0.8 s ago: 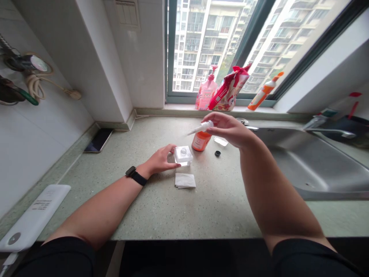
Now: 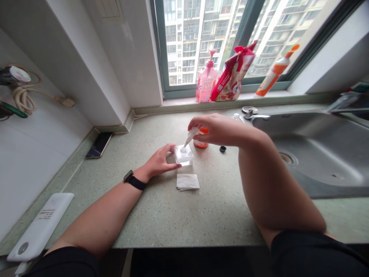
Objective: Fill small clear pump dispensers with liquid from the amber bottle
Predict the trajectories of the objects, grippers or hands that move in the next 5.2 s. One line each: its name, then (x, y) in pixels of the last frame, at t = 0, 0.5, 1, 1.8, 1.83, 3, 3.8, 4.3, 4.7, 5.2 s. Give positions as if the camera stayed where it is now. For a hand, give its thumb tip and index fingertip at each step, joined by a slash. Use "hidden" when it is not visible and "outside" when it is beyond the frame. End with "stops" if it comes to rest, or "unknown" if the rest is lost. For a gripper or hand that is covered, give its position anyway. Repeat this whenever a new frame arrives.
white pump head with tube: (193, 132) (187, 140) (184, 146) stops
right hand: (196, 138)/(190, 135) (193, 144)/(185, 143) (187, 150)/(180, 151) (184, 154)/(180, 143) (185, 153)/(179, 144) (180, 151)/(186, 149) (178, 151)/(188, 150) (186, 151)/(183, 149) (180, 153)/(183, 144) (182, 151)/(189, 150)

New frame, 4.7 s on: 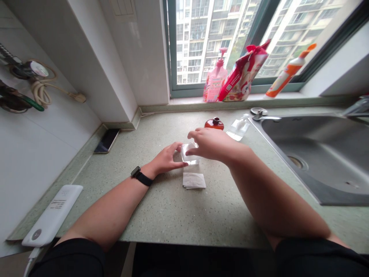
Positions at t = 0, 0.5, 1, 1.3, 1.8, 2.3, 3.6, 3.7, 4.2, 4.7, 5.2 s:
clear square dispenser bottle: (190, 155) (190, 156) (190, 156) (189, 155) (187, 155) (185, 154) (128, 128) (126, 129) (129, 132) (129, 131) (154, 134)
white pump head with tube: (191, 144) (191, 145) (190, 145) (190, 145) (188, 145) (187, 146) (123, 122) (122, 123) (126, 126) (126, 127) (153, 127)
left hand: (189, 166)/(186, 148) (189, 166)/(186, 148) (189, 166)/(186, 148) (190, 166)/(186, 148) (189, 165)/(182, 150) (188, 164)/(181, 149) (134, 129)/(120, 127) (133, 131)/(119, 129) (135, 134)/(121, 132) (137, 134)/(122, 131) (160, 137)/(148, 128)
right hand: (188, 152)/(190, 143) (190, 150)/(196, 149) (192, 149)/(192, 148) (191, 149)/(192, 148) (189, 148)/(190, 148) (187, 148)/(188, 145) (183, 136)/(186, 130) (184, 136)/(186, 130) (183, 144)/(184, 138) (182, 151)/(182, 142) (175, 140)/(176, 129)

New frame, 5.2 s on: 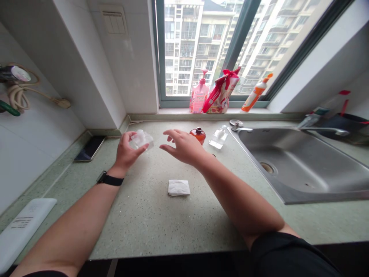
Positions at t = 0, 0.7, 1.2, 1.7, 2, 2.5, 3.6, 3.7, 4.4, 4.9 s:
clear square dispenser bottle: (141, 142) (179, 146) (234, 147) (230, 147) (229, 147) (229, 149) (232, 151) stops
white pump head with tube: (140, 135) (187, 134) (244, 137) (237, 137) (234, 139) hidden hidden hidden (239, 143) (239, 143)
amber bottle: (198, 136) (198, 136) (198, 136) (198, 136) (198, 136) (198, 136) (198, 136) (194, 142) (161, 157) (167, 155)
left hand: (147, 145)/(135, 136) (155, 151)/(155, 141) (153, 146)/(156, 144) (153, 144)/(156, 145) (153, 145)/(156, 145) (155, 146)/(157, 145) (141, 134)/(147, 140) (139, 134)/(146, 139) (172, 164)/(167, 143) (170, 162)/(162, 141)
right hand: (160, 147)/(163, 137) (185, 138)/(186, 137) (239, 141)/(238, 140) (229, 144)/(230, 135) (222, 145)/(222, 131) (217, 142)/(222, 133) (194, 144)/(195, 121) (195, 145)/(194, 123) (168, 160)/(170, 131) (212, 157)/(207, 152)

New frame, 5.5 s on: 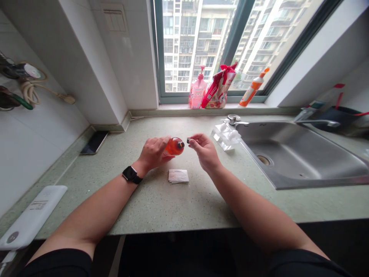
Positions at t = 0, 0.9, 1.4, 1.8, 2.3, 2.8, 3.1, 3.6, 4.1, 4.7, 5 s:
amber bottle: (174, 147) (172, 147) (171, 146) (172, 148) (173, 147) (144, 130) (162, 138) (191, 124) (205, 128) stops
small black bottle cap: (189, 141) (184, 144) (182, 144) (183, 146) (184, 143) (144, 119) (163, 128) (194, 111) (210, 116) stops
left hand: (175, 156)/(171, 138) (172, 154)/(172, 137) (170, 154)/(171, 137) (171, 154)/(173, 138) (174, 155)/(172, 137) (155, 140)/(139, 123) (168, 148)/(156, 129) (196, 131)/(189, 117) (206, 135)/(203, 122) (159, 138)/(157, 134) (159, 154)/(162, 150)
right hand: (188, 141)/(189, 140) (188, 144)/(188, 152) (187, 146)/(186, 145) (184, 149)/(180, 146) (184, 148)/(183, 142) (184, 149)/(183, 142) (179, 153)/(178, 142) (186, 150)/(184, 153) stops

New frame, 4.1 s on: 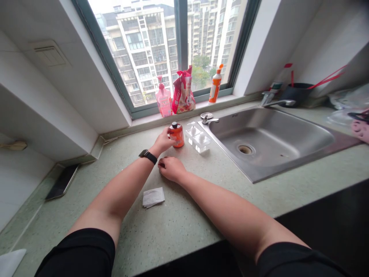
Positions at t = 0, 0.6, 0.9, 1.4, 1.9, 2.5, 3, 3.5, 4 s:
amber bottle: (176, 135) (177, 136) (177, 136) (177, 136) (177, 136) (177, 136) (177, 136) (175, 136) (137, 156)
small black bottle cap: (175, 124) (176, 125) (176, 125) (176, 125) (176, 125) (176, 125) (176, 125) (174, 125) (134, 147)
left hand: (179, 142)/(174, 130) (128, 160)/(126, 155) (132, 177)/(136, 171) (135, 178)/(139, 174) (135, 178)/(138, 177) (135, 178)/(138, 177) (134, 177)/(138, 177) (132, 169)/(136, 164) (146, 164)/(135, 145)
right hand: (159, 166)/(159, 168) (160, 166)/(159, 169) (161, 167)/(161, 170) (161, 167)/(161, 170) (161, 168)/(161, 170) (158, 156)/(161, 161) (177, 115)/(180, 108) (171, 128)/(172, 125) (136, 151)/(137, 148)

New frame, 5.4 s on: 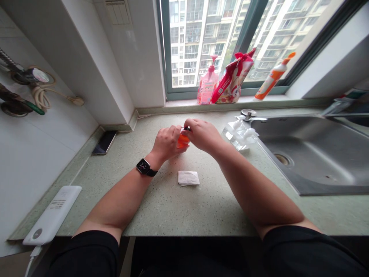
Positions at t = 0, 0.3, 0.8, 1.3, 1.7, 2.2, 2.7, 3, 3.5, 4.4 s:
amber bottle: (182, 139) (182, 140) (182, 139) (184, 140) (184, 139) (185, 141) (185, 140) (166, 134) (141, 136) (142, 137)
small black bottle cap: (187, 128) (187, 128) (186, 129) (189, 130) (189, 130) (190, 130) (190, 130) (192, 121) (199, 128) (203, 137)
left hand: (187, 145)/(182, 129) (187, 145)/(181, 129) (185, 144)/(181, 129) (186, 145)/(183, 130) (185, 145)/(183, 130) (186, 145)/(183, 130) (186, 146)/(183, 132) (170, 137)/(165, 124) (147, 136)/(135, 129) (147, 138)/(134, 129)
right hand: (184, 132)/(185, 132) (184, 131)/(185, 131) (185, 131)/(183, 132) (185, 133)/(189, 131) (187, 132)/(190, 132) (190, 133)/(189, 132) (191, 132)/(186, 135) (189, 126)/(184, 125) (198, 133)/(192, 128) (205, 142)/(198, 137)

